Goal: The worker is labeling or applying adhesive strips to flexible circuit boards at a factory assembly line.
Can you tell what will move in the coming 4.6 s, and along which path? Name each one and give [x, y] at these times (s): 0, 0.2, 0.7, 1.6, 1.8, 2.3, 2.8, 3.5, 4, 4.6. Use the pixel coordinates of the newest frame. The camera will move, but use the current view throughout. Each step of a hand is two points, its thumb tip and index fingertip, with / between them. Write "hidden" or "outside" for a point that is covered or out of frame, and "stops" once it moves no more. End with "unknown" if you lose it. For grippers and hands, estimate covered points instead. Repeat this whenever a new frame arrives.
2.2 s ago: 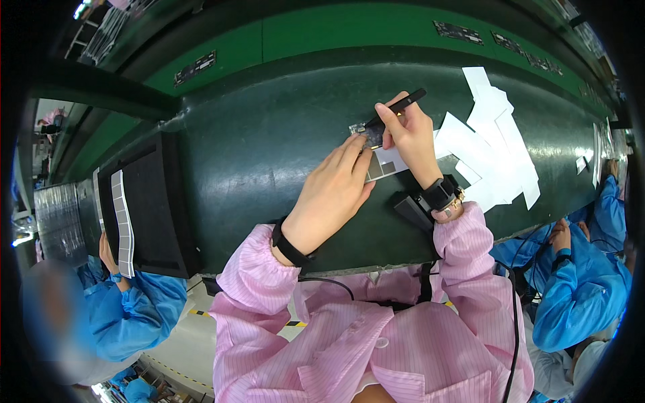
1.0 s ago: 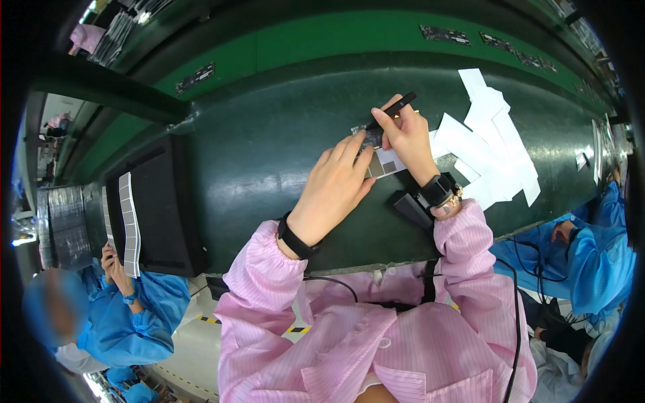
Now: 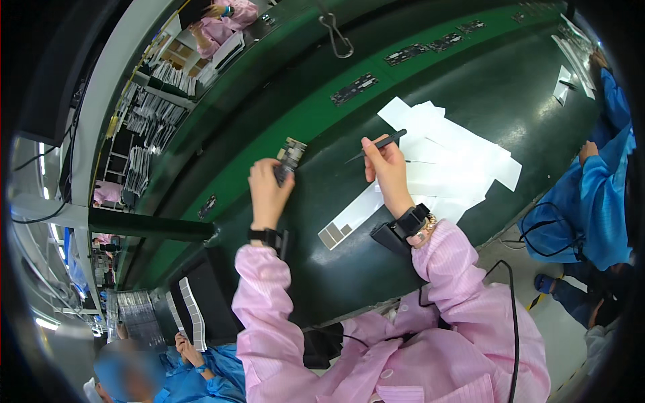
black tweezers: [381, 144] [393, 140] [418, 129] [396, 136] [367, 186] [383, 175] [378, 191] [377, 193] [376, 188] [353, 178]
black circuit board: [289, 160] [278, 145] [262, 160] stops
black circuit board: [354, 89] [354, 89] [351, 91] [332, 212] [347, 197] [349, 189] stops
left hand: [289, 177]/[277, 162] [289, 146]/[274, 131] [346, 107]/[334, 90] [328, 229]/[316, 211] [343, 219]/[332, 198] [374, 277]/[361, 244] [371, 258]/[363, 232] [368, 255]/[361, 231] [369, 252]/[362, 229] [358, 244]/[342, 217]
right hand: [365, 140]/[371, 152] [374, 135]/[379, 146] [414, 119]/[410, 129] [389, 128]/[390, 142] [357, 185]/[365, 191] [368, 177]/[376, 184] [363, 199]/[370, 196] [362, 201]/[369, 199] [361, 196]/[368, 196] [343, 179]/[349, 181]

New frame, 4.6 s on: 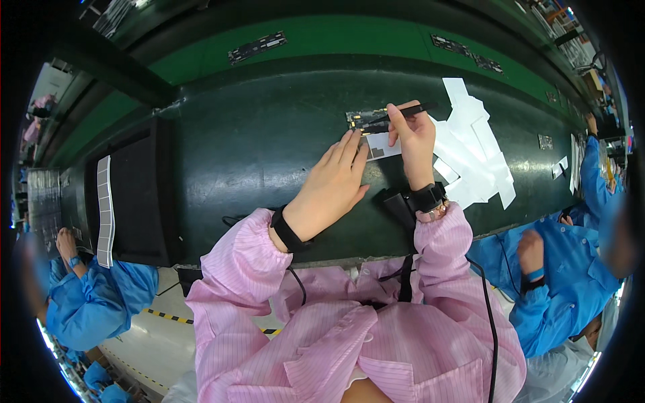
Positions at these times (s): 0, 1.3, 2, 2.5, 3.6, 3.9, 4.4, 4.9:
black tweezers: [399, 114] hidden [392, 117] [411, 130] [404, 135] [404, 135] [419, 118] [386, 103]

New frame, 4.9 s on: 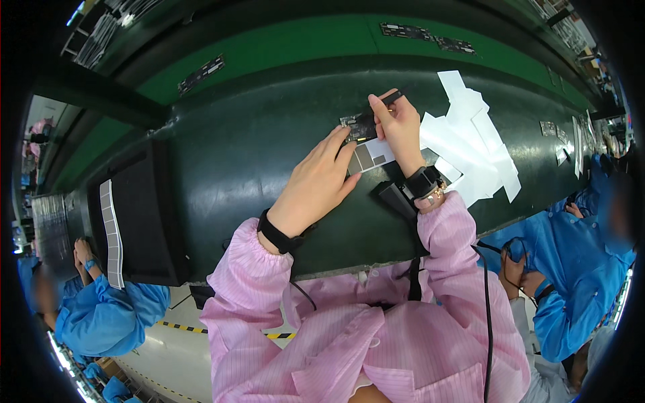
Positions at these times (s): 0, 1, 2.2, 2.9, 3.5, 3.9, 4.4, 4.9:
black tweezers: [383, 104] [385, 103] [446, 97] [457, 98] [454, 95] [401, 100] [417, 125] [420, 145]
black circuit board: [367, 124] [367, 124] [364, 99] [289, 69] [237, 55] stops
black circuit board: [405, 32] [405, 32] [405, 32] [405, 32] [411, 28] [380, 29] [370, 172] [377, 145]
left hand: [354, 174]/[353, 142] [356, 174]/[355, 144] [348, 119]/[342, 98] [342, 35]/[332, 18] [358, 45]/[341, 29] [332, 42]/[323, 33] [338, 166]/[339, 162] [351, 148]/[351, 126]
right hand: [370, 97]/[374, 107] [368, 100]/[371, 108] [435, 85]/[429, 90] [444, 86]/[436, 91] [442, 85]/[435, 92] [385, 102]/[387, 108] [401, 152]/[404, 117] [405, 169]/[407, 136]

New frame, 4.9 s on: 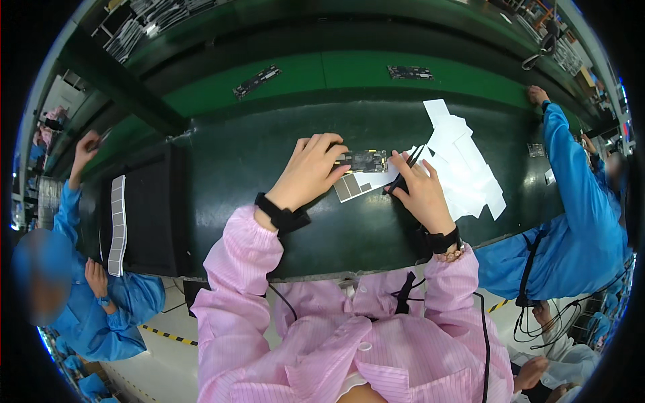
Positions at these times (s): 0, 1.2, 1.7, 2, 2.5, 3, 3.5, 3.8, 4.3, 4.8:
black tweezers: [406, 167] [409, 143] [412, 147] [402, 151] [421, 151] [396, 173] [394, 175] [394, 174] [399, 152] [379, 155]
left hand: [343, 167]/[344, 148] [335, 169]/[332, 169] [355, 211]/[369, 194] [342, 203]/[367, 188] [345, 205]/[359, 191] [350, 211]/[363, 196] [352, 211]/[364, 196] [352, 211]/[364, 195] [353, 205]/[363, 187] [347, 198]/[355, 178]
right hand: [392, 189]/[395, 159] [397, 137]/[389, 137] [393, 140]/[391, 133] [393, 160]/[391, 140] [404, 150]/[401, 137] [380, 175]/[384, 173] [378, 176]/[383, 176] [376, 175]/[382, 175] [380, 154]/[384, 154] [361, 156]/[369, 156]

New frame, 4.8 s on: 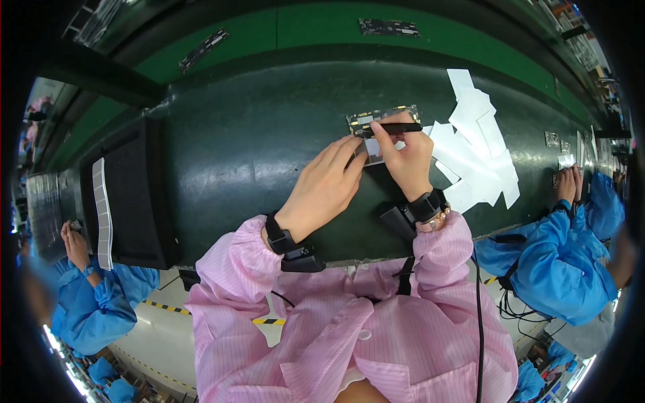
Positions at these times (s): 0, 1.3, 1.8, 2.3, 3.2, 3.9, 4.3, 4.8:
black tweezers: [394, 128] [389, 128] [389, 127] [417, 135] [400, 154] [393, 113] [395, 113] [389, 113]
right hand: [373, 126]/[381, 127] [370, 127]/[380, 128] [371, 126]/[379, 127] [396, 133]/[403, 132] [383, 153]/[390, 152] [373, 112]/[379, 114] stops

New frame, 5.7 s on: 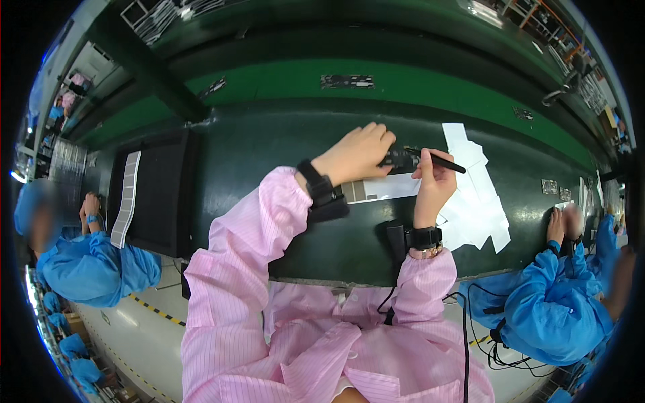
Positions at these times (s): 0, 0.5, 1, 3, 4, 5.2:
black tweezers: [437, 160] [435, 161] [436, 160] [414, 187] [422, 188] [404, 194]
black circuit board: [400, 159] [344, 81] [321, 81] [386, 173] stops
left hand: [387, 161]/[390, 138] [334, 91]/[330, 62] [302, 86]/[292, 82] [211, 165]/[212, 167] [324, 160]/[331, 155] [367, 227]/[377, 209]
right hand: [424, 151]/[425, 152] [420, 152]/[423, 153] [419, 150]/[422, 151] [397, 186]/[400, 184] [403, 184]/[407, 183] [388, 192]/[394, 192]

